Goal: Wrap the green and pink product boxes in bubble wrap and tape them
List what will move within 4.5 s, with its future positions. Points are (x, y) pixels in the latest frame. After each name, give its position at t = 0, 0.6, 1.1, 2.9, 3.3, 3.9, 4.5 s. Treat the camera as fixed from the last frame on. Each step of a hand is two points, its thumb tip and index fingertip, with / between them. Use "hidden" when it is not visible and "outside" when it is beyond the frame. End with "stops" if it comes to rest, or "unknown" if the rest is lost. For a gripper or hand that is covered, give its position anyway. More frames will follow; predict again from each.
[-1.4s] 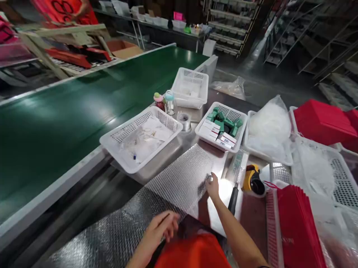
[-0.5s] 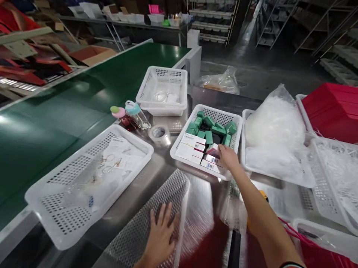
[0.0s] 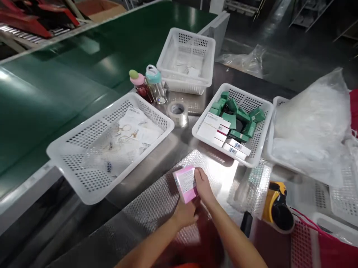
pink product box: (186, 183) (176, 197) (177, 195) hidden (176, 193) (176, 193) (175, 184)
bunch of green product boxes: hidden hidden hidden (239, 131) (255, 123) (175, 196) (172, 198)
left hand: (199, 210)/(199, 198) (170, 209)/(169, 196) (165, 206)/(163, 189) unknown
right hand: (195, 167)/(191, 173) (184, 186)/(184, 181) (174, 203)/(185, 185) (238, 139)/(238, 127) (243, 130)/(254, 116) (175, 201)/(182, 187) (172, 205)/(183, 185)

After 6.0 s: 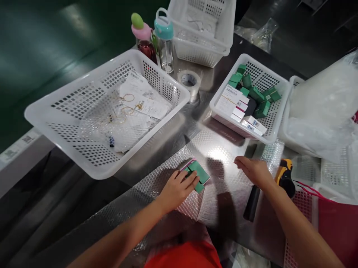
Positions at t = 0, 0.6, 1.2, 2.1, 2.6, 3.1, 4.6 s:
bubble wrap sheet: (179, 182) (169, 184) (167, 185) (160, 196) (154, 197) (153, 204) (141, 211)
pink product box: (190, 164) hidden hidden hidden hidden hidden (196, 173)
left hand: (192, 184)/(200, 178) (189, 183)/(192, 182) (190, 179)/(187, 185) (187, 182)/(188, 184) unknown
right hand: (234, 162)/(234, 163) (200, 196)/(194, 194) (195, 196)/(190, 185) (193, 182)/(197, 162) (199, 179)/(201, 162) (199, 177)/(205, 162) (193, 182)/(201, 167)

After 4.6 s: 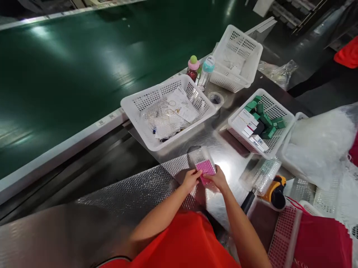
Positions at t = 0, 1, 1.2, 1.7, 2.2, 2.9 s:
bubble wrap sheet: (162, 185) (163, 182) (163, 181) (174, 178) (164, 182) (157, 185)
bunch of green product boxes: hidden (207, 166) (214, 162) (216, 166) stops
black-handled knife: (248, 202) (248, 202) (248, 202) (251, 198) (229, 188) (199, 175)
right hand: (203, 174)/(210, 166) (203, 174)/(206, 167) (212, 169)/(215, 162) (243, 195)/(253, 196) unknown

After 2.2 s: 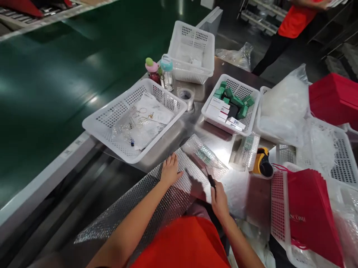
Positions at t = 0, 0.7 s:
bubble wrap sheet: (157, 190) (151, 195)
black-handled knife: (222, 173) (191, 170)

